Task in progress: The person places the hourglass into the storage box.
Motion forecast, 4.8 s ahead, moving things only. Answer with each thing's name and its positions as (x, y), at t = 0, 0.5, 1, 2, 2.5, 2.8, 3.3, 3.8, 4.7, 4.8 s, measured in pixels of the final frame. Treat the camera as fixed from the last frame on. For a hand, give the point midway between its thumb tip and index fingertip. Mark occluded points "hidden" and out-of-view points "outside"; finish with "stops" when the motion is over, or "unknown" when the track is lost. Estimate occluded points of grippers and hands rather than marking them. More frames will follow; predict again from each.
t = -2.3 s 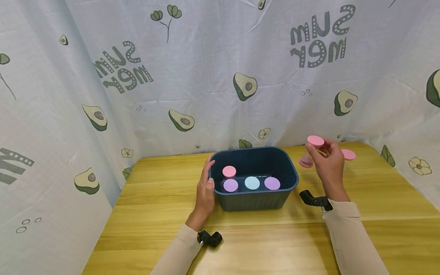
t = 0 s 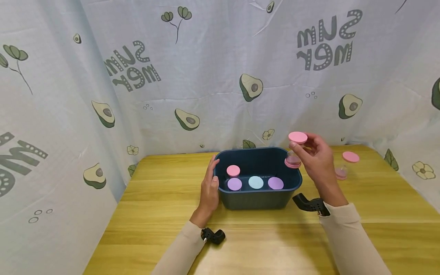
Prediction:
pink hourglass: (296, 150) (285, 151) (278, 152) (266, 154) (260, 157) (258, 159) (257, 163) (257, 165) stops
right hand: (306, 140) (296, 142) (288, 142) (275, 144) (269, 148) (266, 151) (265, 156) (264, 160) (263, 166) (263, 166)

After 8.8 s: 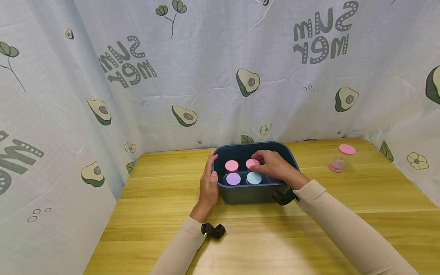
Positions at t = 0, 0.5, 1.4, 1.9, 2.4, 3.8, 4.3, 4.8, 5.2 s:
right hand: (259, 164) (259, 162) (269, 148) (276, 146) (287, 144) (316, 141) (325, 141) (331, 141) (339, 139)

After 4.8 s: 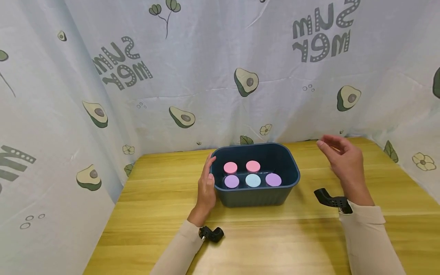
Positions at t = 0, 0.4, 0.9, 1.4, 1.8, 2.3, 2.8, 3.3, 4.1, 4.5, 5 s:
pink hourglass: (343, 160) (343, 160) (343, 160) (343, 160) (343, 160) (343, 160) (344, 161) (343, 162) (323, 160) (317, 153) (303, 146)
right hand: (332, 142) (341, 140) (355, 140) (362, 141) (365, 143) (365, 146) (360, 149) (358, 151) (339, 146) (335, 139) (328, 132)

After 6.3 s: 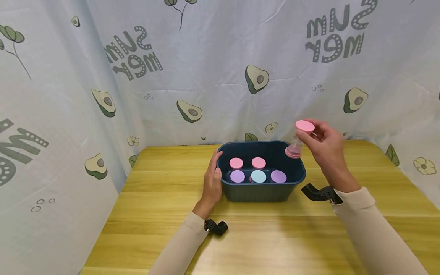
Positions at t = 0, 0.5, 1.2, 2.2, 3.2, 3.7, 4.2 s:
pink hourglass: (299, 139) (292, 145) (285, 152) (278, 158) (277, 162) stops
right hand: (311, 128) (302, 134) (294, 141) (286, 152) (286, 158) (285, 160) (284, 163)

